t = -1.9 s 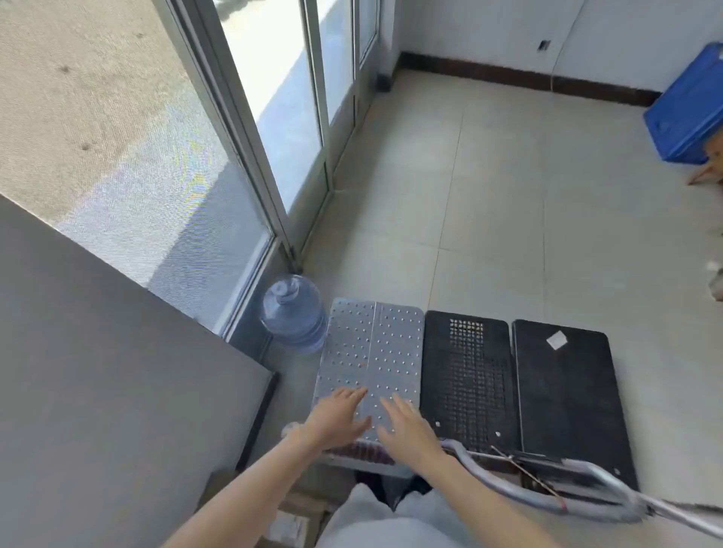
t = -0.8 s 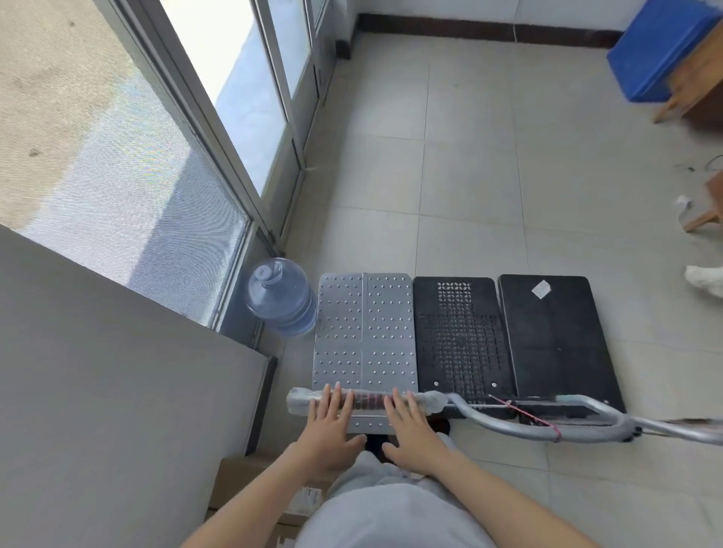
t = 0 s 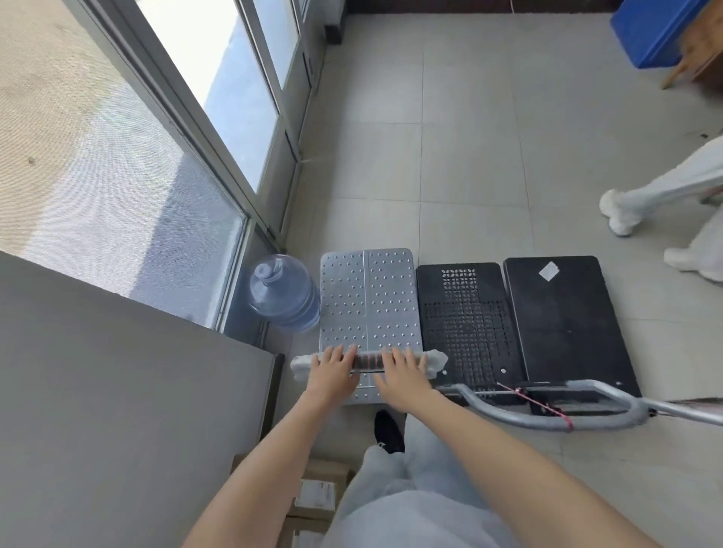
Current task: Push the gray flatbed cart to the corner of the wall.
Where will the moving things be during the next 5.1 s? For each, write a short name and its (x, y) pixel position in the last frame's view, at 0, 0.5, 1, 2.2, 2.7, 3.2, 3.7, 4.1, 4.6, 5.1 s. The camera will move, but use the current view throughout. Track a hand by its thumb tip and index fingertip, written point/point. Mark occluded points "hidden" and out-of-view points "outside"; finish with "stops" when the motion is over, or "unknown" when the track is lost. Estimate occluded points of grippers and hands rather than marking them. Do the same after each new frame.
gray flatbed cart: (369, 322) (366, 279) (368, 246) (343, 159) (348, 121) (338, 83) (341, 44) (339, 17) outside outside
left hand: (357, 373)/(353, 345) (345, 363)/(345, 346) (350, 307)/(345, 305) (348, 199)/(336, 203) (340, 162)/(333, 162) (338, 129)/(331, 122) (336, 78)/(327, 80) (336, 49)/(327, 51) (334, 19)/(323, 18) outside
right hand: (376, 373)/(385, 347) (370, 342)/(369, 333) (363, 302)/(368, 291) (355, 191)/(370, 199) (351, 155)/(364, 159) (349, 116)/(361, 119) (344, 75)/(355, 80) (344, 46)/(355, 48) (338, 12)/(348, 16) outside

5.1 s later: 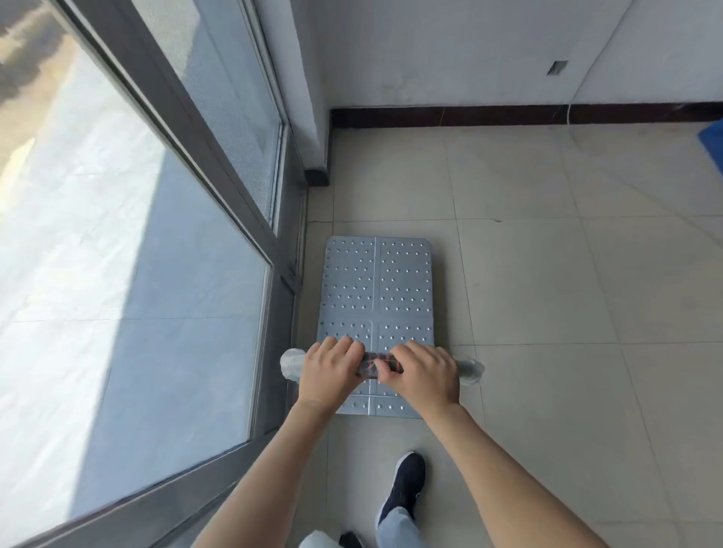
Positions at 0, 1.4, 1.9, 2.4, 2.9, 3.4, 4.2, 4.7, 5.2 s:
gray flatbed cart: (374, 319) (374, 39) (369, 17) (372, 4) (373, 8) outside outside hidden hidden
left hand: (362, 357)/(346, 360) (363, 97)/(355, 84) (365, 79)/(358, 67) (367, 51)/(361, 51) (367, 62)/(360, 55) (389, 21)/(383, 12) outside outside outside
right hand: (385, 353)/(405, 364) (380, 73)/(394, 80) (381, 48)/(395, 58) (382, 37)/(397, 48) (381, 42)/(396, 49) (403, 13)/(407, 28) outside outside outside

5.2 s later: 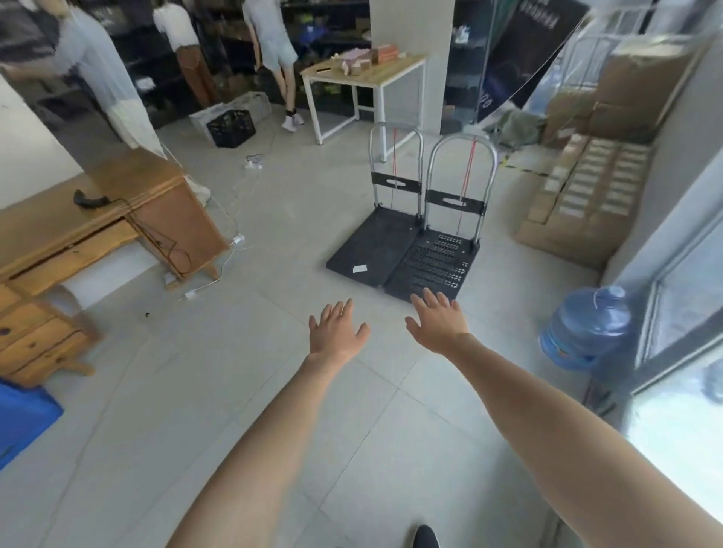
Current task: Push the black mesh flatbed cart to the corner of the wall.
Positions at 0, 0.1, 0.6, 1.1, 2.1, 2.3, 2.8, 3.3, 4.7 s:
black mesh flatbed cart: (433, 267) (433, 267) (433, 267) (433, 267) (433, 267) (433, 267) (433, 267) (433, 267) (461, 149)
left hand: (363, 322)/(347, 299) (380, 305)/(367, 284) (463, 221)/(456, 206) (528, 198)/(524, 189) (540, 125)/(532, 123) (527, 119)/(518, 118) (483, 108)/(470, 107) (446, 122)/(435, 127) (473, 135)/(473, 146)
right hand: (408, 319)/(415, 297) (424, 305)/(431, 285) (481, 232)/(492, 220) (535, 203)/(547, 198) (552, 123)/(555, 122) (537, 115)/(538, 114) (499, 101)/(493, 100) (454, 115)/(445, 119) (471, 136)/(464, 147)

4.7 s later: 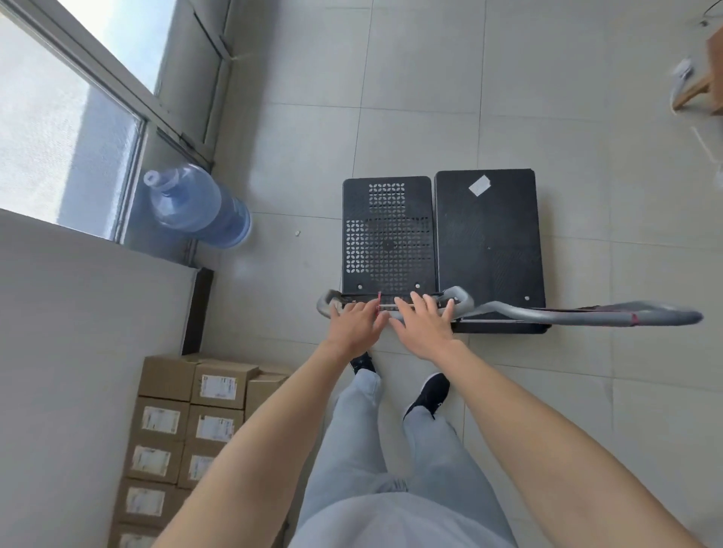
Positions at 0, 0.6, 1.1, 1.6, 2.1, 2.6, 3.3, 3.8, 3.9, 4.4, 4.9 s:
black mesh flatbed cart: (389, 243) (383, 201) (380, 152) (376, 95) (374, 36) outside outside outside outside outside outside
left hand: (384, 312)/(379, 306) (372, 238)/(363, 245) (368, 152)/(363, 157) (369, 54)/(364, 68) outside outside outside outside outside outside outside
right hand: (392, 317)/(399, 302) (381, 243)/(395, 246) (377, 153)/(388, 157) (378, 62)/(389, 69) outside outside outside outside outside outside outside

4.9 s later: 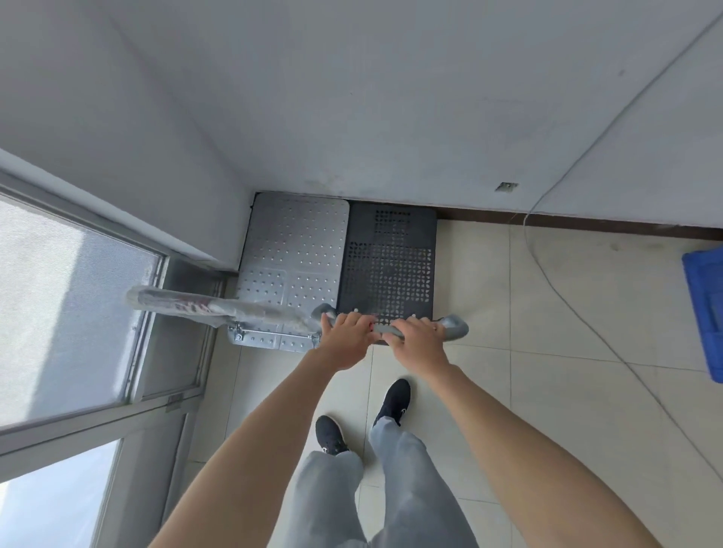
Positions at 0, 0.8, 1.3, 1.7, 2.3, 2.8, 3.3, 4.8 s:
left hand: (373, 331)/(371, 316) (446, 351)/(443, 324) outside outside outside unknown
right hand: (391, 332)/(395, 334) (474, 380)/(481, 356) outside outside outside outside unknown

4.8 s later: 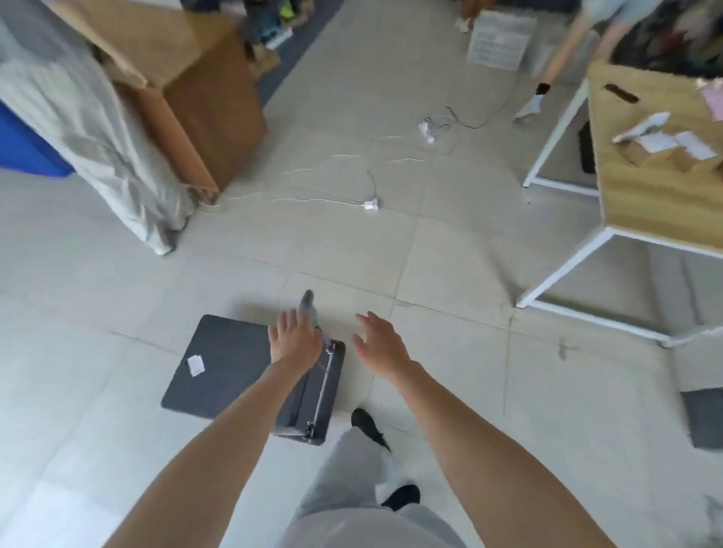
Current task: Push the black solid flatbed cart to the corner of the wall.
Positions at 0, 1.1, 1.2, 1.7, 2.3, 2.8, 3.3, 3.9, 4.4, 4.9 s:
black solid flatbed cart: (246, 373) (233, 332) (231, 325) (188, 310) (78, 313) outside outside outside outside outside
left hand: (315, 330)/(309, 303) (286, 348)/(280, 370) (282, 342)/(282, 372) (237, 331)/(237, 359) (123, 335)/(122, 358) (23, 319)/(22, 342) outside outside outside outside
right hand: (356, 334)/(360, 315) (296, 335)/(285, 323) (295, 332)/(282, 321) (241, 314)/(238, 307) (125, 315)/(135, 306) (33, 302)/(47, 296) outside outside outside outside

